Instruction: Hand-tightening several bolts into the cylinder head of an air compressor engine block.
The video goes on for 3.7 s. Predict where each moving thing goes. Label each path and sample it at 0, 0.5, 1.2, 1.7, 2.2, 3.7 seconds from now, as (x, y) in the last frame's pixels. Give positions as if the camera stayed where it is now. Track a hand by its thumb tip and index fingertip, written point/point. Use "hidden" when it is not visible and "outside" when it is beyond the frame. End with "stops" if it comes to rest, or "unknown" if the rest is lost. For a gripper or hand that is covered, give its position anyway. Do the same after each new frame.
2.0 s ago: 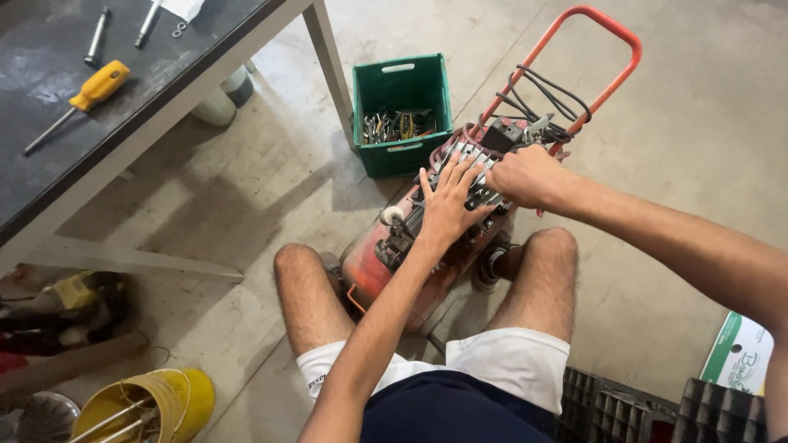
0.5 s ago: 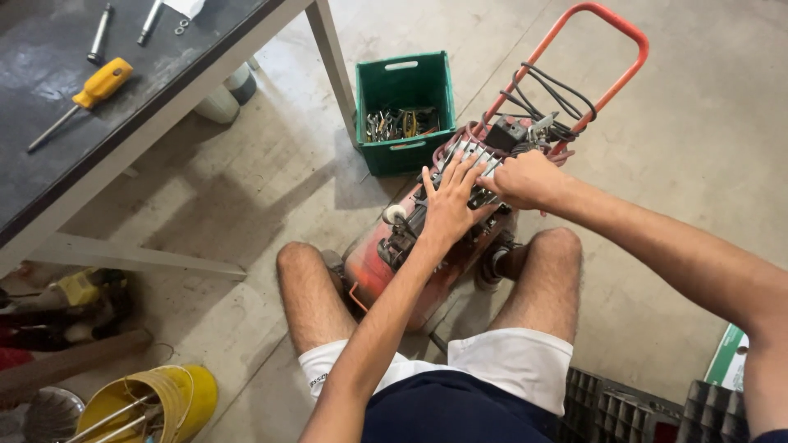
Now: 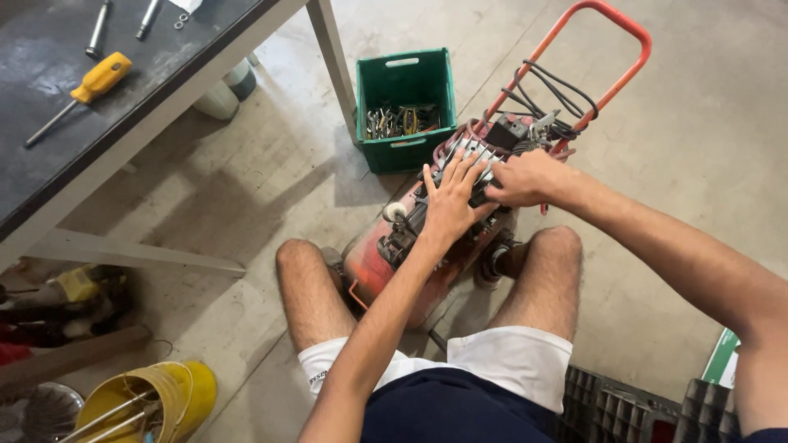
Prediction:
left hand: (496, 207)/(486, 166) (494, 207)/(484, 170) (494, 207)/(485, 167) (494, 207)/(483, 166) (488, 212)/(481, 164) (415, 234)/(412, 192)
right hand: (489, 193)/(514, 184) (495, 183)/(497, 168) (494, 192)/(496, 174) (496, 191)/(488, 176) (496, 193)/(490, 177) (495, 185)/(495, 175)

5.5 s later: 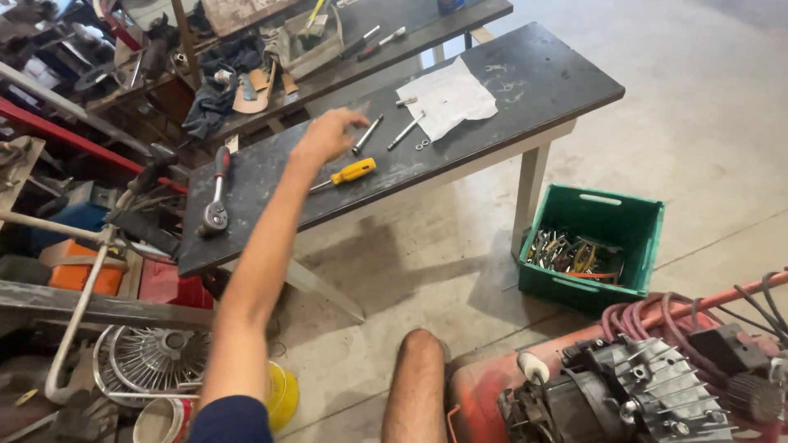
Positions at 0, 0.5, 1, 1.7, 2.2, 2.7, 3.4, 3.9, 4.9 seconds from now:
steel cylinder head bolt: (368, 133) (342, 129) (422, 261) outside outside (737, 414) (687, 307) (655, 306) (652, 308)
left hand: (351, 138)/(366, 128) (333, 136)/(342, 132) (418, 236)/(431, 226) outside outside outside/(628, 405) (665, 393)/(610, 293) (666, 391)/(611, 292) (662, 384)/(611, 292)

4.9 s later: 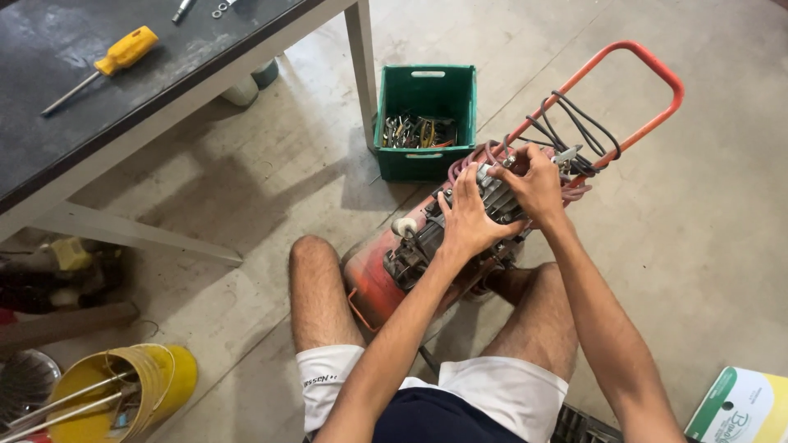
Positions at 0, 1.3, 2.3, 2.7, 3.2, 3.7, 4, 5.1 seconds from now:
steel cylinder head bolt: (507, 161) (506, 164) hidden hidden hidden hidden (508, 179) (508, 179)
right hand: (485, 175)/(506, 163) (491, 175)/(494, 164) (498, 173)/(510, 170) (500, 174)/(509, 171) (495, 172)/(509, 173) (505, 174)/(520, 175) (535, 203)/(543, 199) (505, 176)/(504, 170)

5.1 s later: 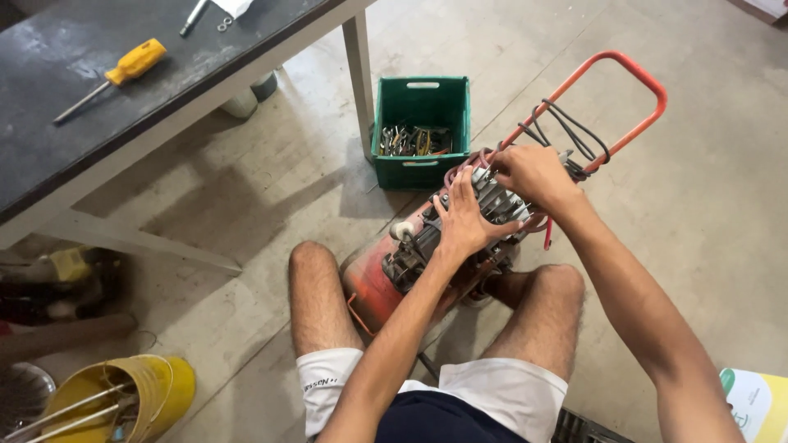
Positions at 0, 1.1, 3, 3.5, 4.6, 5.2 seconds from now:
long steel bolt: (193, 16) (193, 16) (193, 16) (193, 16) (193, 16) (221, 28)
left hand: (522, 225)/(472, 166) (523, 224)/(471, 165) (256, 59)/(247, 50) (233, 50)/(229, 55) (370, 298)/(372, 276) unknown
right hand: (499, 177)/(498, 171) (496, 177)/(497, 174) (566, 329)/(573, 319) (582, 305)/(586, 297) (396, 165)/(400, 151) (222, 21)/(225, 26)

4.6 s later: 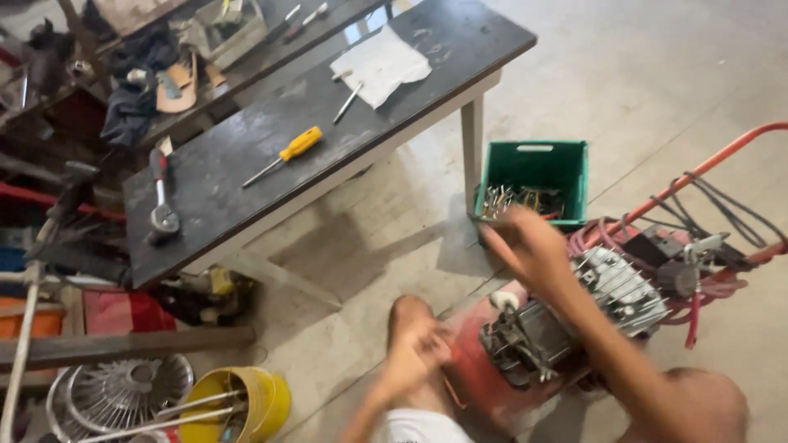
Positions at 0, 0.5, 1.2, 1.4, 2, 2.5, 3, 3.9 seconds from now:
long steel bolt: (347, 102) (340, 94) (503, 376) (531, 401) (531, 438) (515, 427) (514, 425) (519, 421)
pair of small metal washers: hidden hidden (482, 378) (519, 402) outside (513, 425) (516, 414) (528, 426)
right hand: (487, 235)/(491, 222) (337, 86)/(338, 89) (500, 390)/(500, 381) (527, 413)/(529, 404) outside outside/(516, 433) (517, 441)/(515, 428) (527, 439)/(523, 424)

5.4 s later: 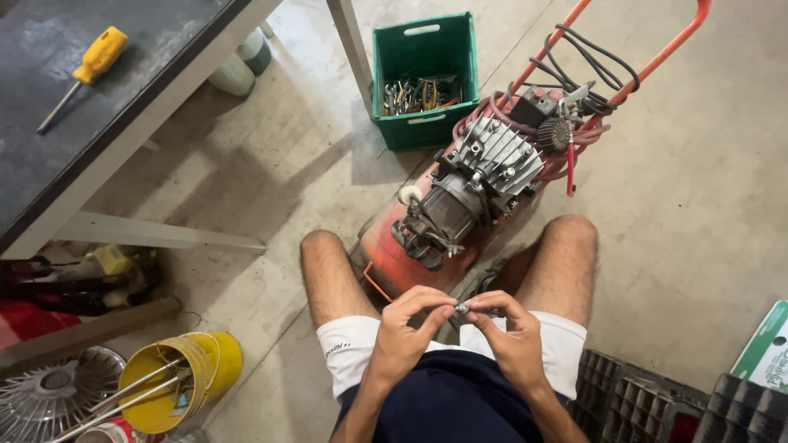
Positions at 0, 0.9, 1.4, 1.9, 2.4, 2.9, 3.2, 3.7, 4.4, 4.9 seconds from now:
long steel bolt: (464, 308) (462, 306) (464, 308) (465, 311) (472, 309) (480, 309) (489, 312) (487, 300) (492, 293) (501, 293)
pair of small metal washers: (457, 308) (453, 302) (453, 305) (455, 308) (450, 306) (444, 300) (447, 307) (463, 329) (460, 314) (462, 307)
left hand: (452, 313)/(454, 304) (463, 318)/(462, 305) (459, 315)/(459, 304) (458, 318)/(457, 306) (449, 315)/(454, 302) (441, 303)/(448, 293) (444, 309)/(451, 299) (461, 340)/(455, 328) (458, 318)/(454, 313) (462, 312)/(457, 307)
right hand: (468, 320)/(470, 310) (465, 323)/(466, 303) (463, 321)/(467, 303) (466, 324)/(466, 304) (476, 323)/(475, 303) (485, 324)/(487, 309) (489, 325)/(497, 311) (496, 301)/(489, 279) (500, 298)/(497, 277) (507, 302)/(515, 284)

